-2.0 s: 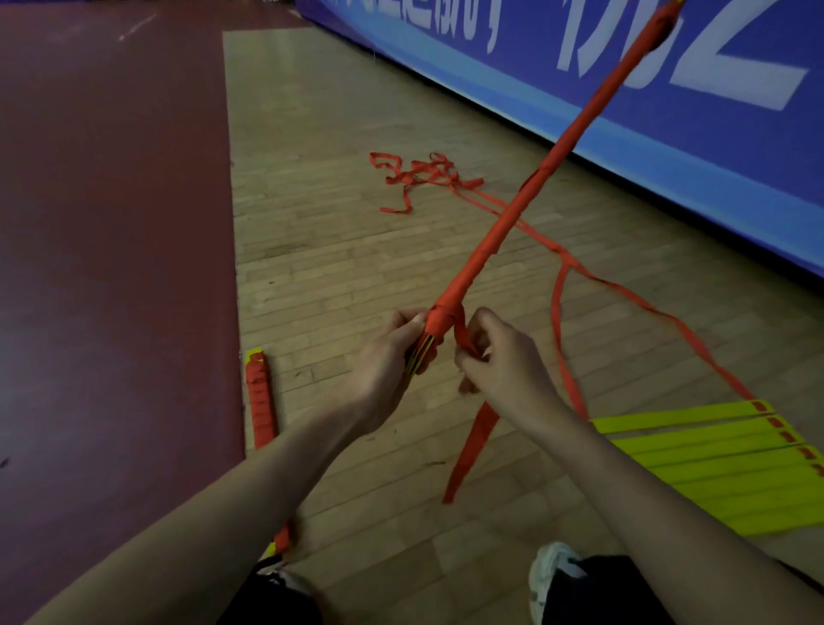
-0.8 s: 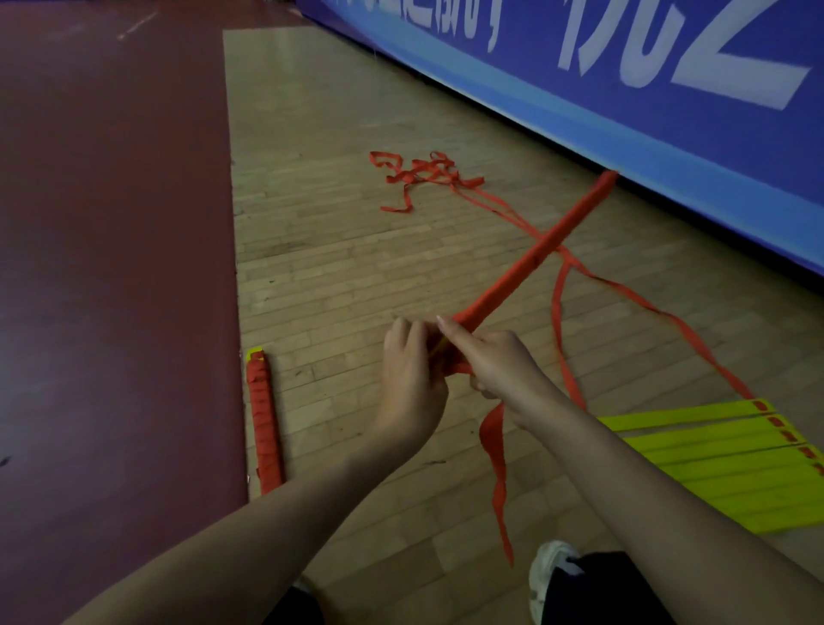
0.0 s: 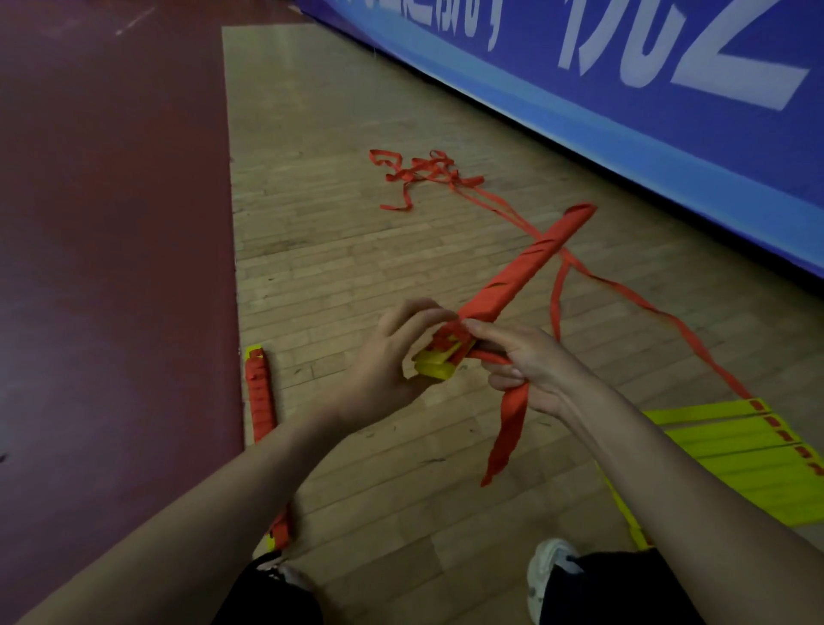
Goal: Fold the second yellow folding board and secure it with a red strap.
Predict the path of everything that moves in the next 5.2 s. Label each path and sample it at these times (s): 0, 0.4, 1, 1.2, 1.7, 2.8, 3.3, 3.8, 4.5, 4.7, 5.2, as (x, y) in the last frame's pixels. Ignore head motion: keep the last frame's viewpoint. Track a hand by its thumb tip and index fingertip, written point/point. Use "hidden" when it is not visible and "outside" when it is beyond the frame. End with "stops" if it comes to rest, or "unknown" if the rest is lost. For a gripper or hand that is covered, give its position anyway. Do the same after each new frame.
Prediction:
yellow slat bundle wrapped in red strap: (512, 280) (455, 334) (457, 351) (442, 391) (450, 458) (482, 440) (463, 377) (504, 382) (543, 382) (502, 375) (519, 381)
left hand: (450, 365)/(453, 320) (447, 362)/(455, 324) (459, 356)/(459, 325) (447, 324)/(443, 326) (398, 308)/(398, 313) (415, 296)/(416, 320) (374, 262)/(380, 280) (387, 303)/(398, 326) (404, 303)/(410, 320) (404, 304)/(414, 313) (403, 320)/(419, 325)
right hand: (461, 326)/(462, 341) (457, 337)/(470, 353) (472, 320)/(458, 374) (463, 297)/(461, 358) (404, 375)/(430, 312) (414, 354)/(436, 302) (421, 355)/(427, 351) (449, 358)/(445, 347) (486, 357)/(457, 306) (442, 384)/(451, 327) (468, 358)/(465, 369)

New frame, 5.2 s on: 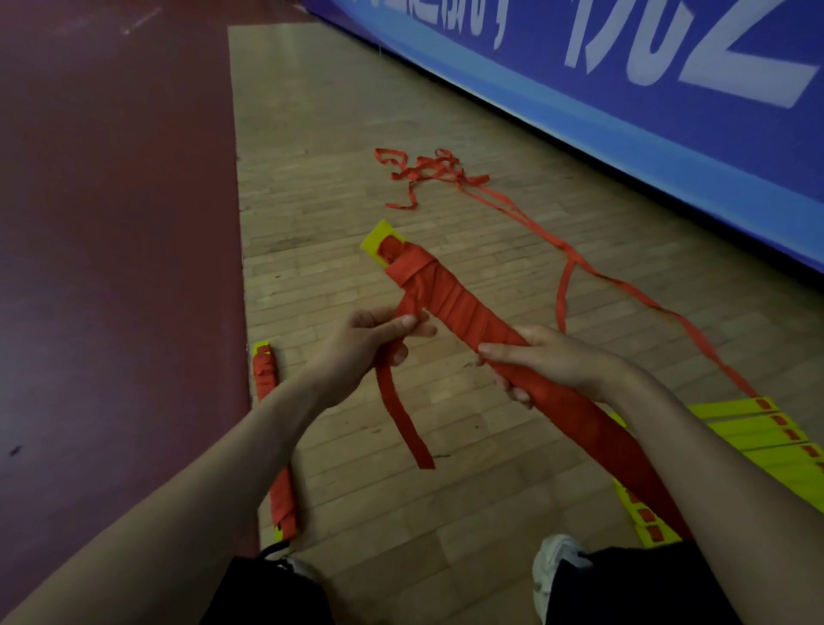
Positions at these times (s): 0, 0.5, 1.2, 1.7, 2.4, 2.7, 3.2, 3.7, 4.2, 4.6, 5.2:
yellow slat bundle wrapped in red strap: (528, 374) (558, 383) (504, 372) (508, 376) (509, 374) (476, 359) (480, 359) (500, 360) (485, 369) (486, 357) (516, 365)
left hand: (414, 314)/(428, 319) (429, 350)/(434, 346) (399, 291)/(408, 302) (401, 314)/(415, 347) (399, 304)/(405, 318) (374, 273)/(391, 282) (370, 270)/(381, 295) (389, 311)/(407, 316) (390, 304)/(388, 310) (400, 293)/(399, 299) (417, 344)/(421, 344)
right hand: (477, 351)/(474, 362) (470, 354)/(458, 327) (459, 376)/(471, 378) (465, 378)/(476, 378) (458, 372)/(469, 335) (455, 370)/(452, 359) (453, 371)/(435, 313) (462, 353)/(444, 300) (450, 380)/(451, 287) (459, 370)/(459, 360) (475, 365)/(468, 348)

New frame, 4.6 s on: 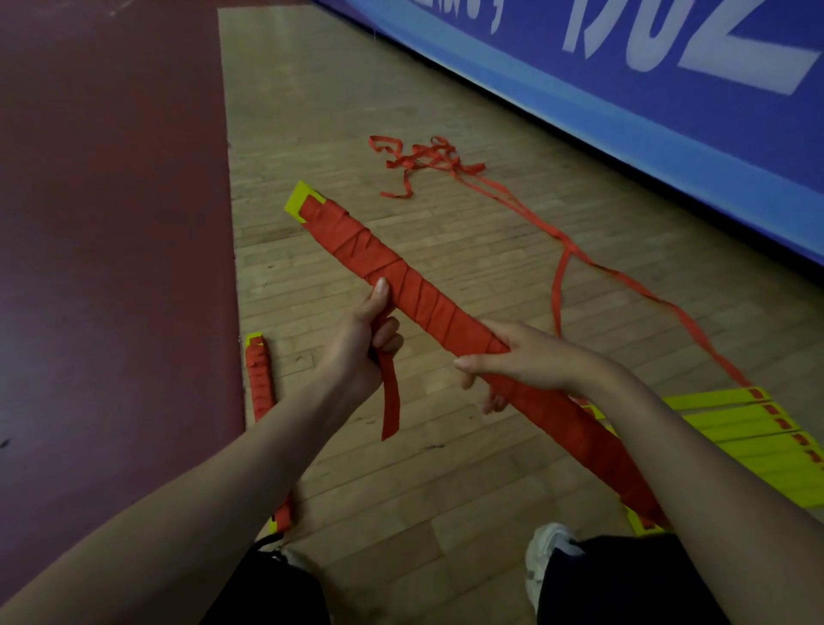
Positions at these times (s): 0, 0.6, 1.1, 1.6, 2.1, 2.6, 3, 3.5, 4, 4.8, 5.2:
yellow slat bundle wrapped in red strap: (479, 348) (510, 356) (498, 356) (465, 345) (473, 339) (472, 350) (482, 348) (481, 354) (375, 329) (307, 410) (300, 414)
left hand: (391, 283)/(390, 289) (410, 335)/(414, 334) (394, 312)/(395, 317) (373, 270)/(380, 277) (390, 303)/(401, 306) (389, 331)/(407, 322) (398, 340)/(412, 342) (406, 336)/(409, 330) (359, 300)/(354, 300) (292, 384)/(292, 382) (299, 387)/(287, 383)
right hand: (452, 361)/(452, 351) (469, 356)/(461, 339) (456, 358)/(441, 299) (452, 368)/(444, 367) (456, 326)/(447, 350) (447, 348)/(454, 315) (455, 352)/(459, 329) (451, 353)/(447, 308) (408, 356)/(413, 327) (317, 436)/(322, 426) (304, 438)/(313, 427)

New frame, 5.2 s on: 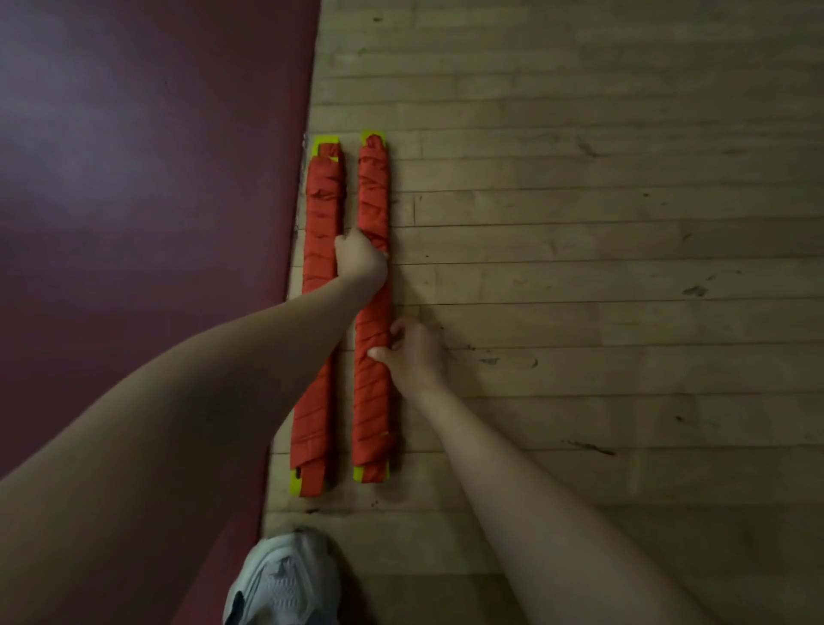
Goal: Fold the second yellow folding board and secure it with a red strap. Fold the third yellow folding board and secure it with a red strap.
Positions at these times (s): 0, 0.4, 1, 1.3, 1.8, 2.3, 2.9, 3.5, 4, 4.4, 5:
yellow folding slat board with long red straps: outside outside outside outside outside outside (665, 389) (638, 401) (647, 404) (638, 414) (636, 412)
left hand: (381, 256)/(364, 242) (426, 260)/(428, 240) outside outside outside (597, 382)/(566, 365) (544, 361)/(548, 369) (534, 389)/(540, 383) (564, 360)/(562, 360) (560, 374)/(562, 373) (547, 376)/(545, 377)
right hand: (372, 351)/(389, 335) (482, 340)/(475, 320) outside outside outside (722, 513)/(722, 473) (557, 393)/(548, 382) (572, 430)/(588, 409) (575, 437)/(584, 405) (574, 442)/(590, 414) (578, 448)/(568, 438)

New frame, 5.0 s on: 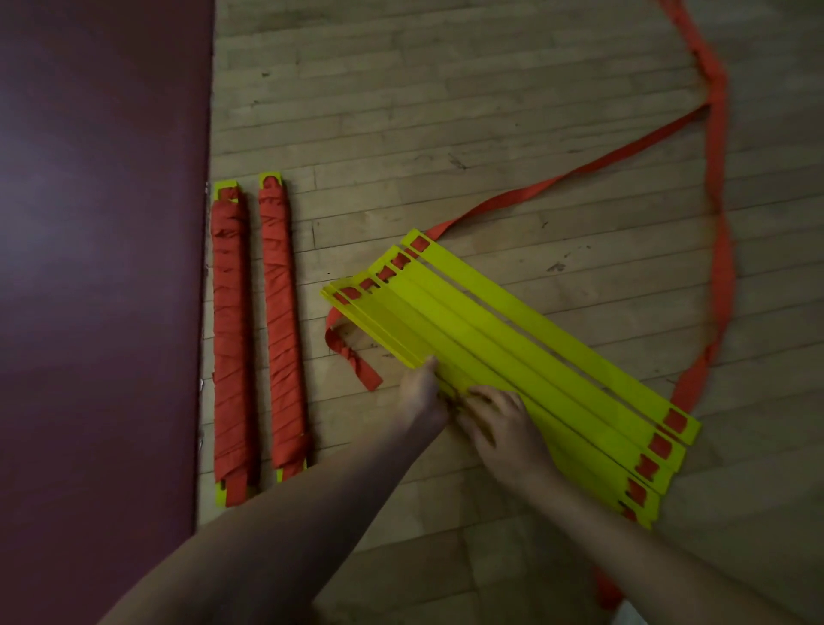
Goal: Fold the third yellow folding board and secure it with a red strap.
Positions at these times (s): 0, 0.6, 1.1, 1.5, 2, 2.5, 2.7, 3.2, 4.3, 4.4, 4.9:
yellow folding slat board with long red straps: (512, 374) (505, 379) (493, 386) (482, 387) (469, 395) (459, 404) (459, 403) (452, 382) (451, 358) (449, 360) (466, 400)
left hand: (438, 357)/(442, 359) (441, 360)/(448, 360) (444, 361)/(443, 363) (440, 360)/(435, 359) (425, 359)/(441, 363) (444, 359)/(446, 360) (441, 352)/(445, 358) (451, 348)/(450, 347) (425, 300)/(423, 305) (425, 305)/(424, 309) (451, 297)/(471, 340)
right hand: (464, 411)/(461, 406) (480, 394)/(500, 378) (471, 394)/(473, 401) (490, 382)/(504, 369) (476, 396)/(478, 401) (485, 390)/(499, 375) (470, 398)/(485, 384) (461, 422)/(472, 369) (555, 377)/(544, 391) (546, 360)/(535, 371) (482, 258)/(469, 262)

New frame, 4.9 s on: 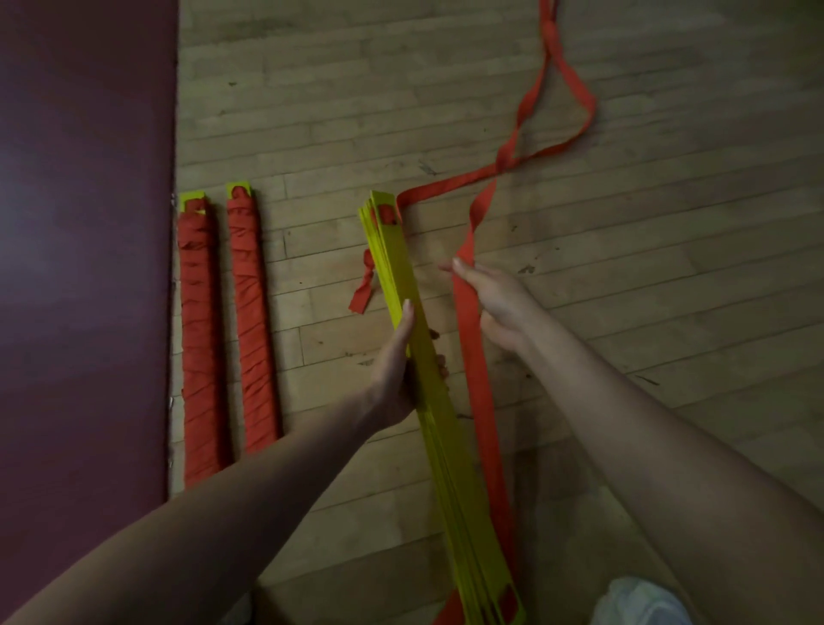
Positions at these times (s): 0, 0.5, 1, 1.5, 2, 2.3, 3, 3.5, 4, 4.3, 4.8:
yellow folding slat board with long red straps: (435, 406) (448, 438) (449, 436) (448, 458) (432, 456) (420, 454) (448, 458) (448, 458) (447, 454) (446, 458) (434, 460)
left hand: (420, 303)/(443, 345) (446, 359)/(480, 392) (468, 336)/(489, 369) (481, 335)/(479, 333) (450, 298)/(459, 336) (434, 296)/(454, 337) (462, 308)/(488, 325) (477, 323)/(466, 297) (475, 320)/(450, 288) (479, 329)/(466, 300) (468, 316)/(465, 310)
right hand: (449, 263)/(436, 268) (458, 236)/(435, 236) (466, 221)/(452, 219) (438, 260)/(420, 267) (469, 296)/(454, 287) (497, 266)/(490, 297) (466, 259)/(445, 289) (446, 255)/(456, 243) (429, 280)/(437, 285) (438, 314)/(425, 290) (460, 298)/(457, 291)

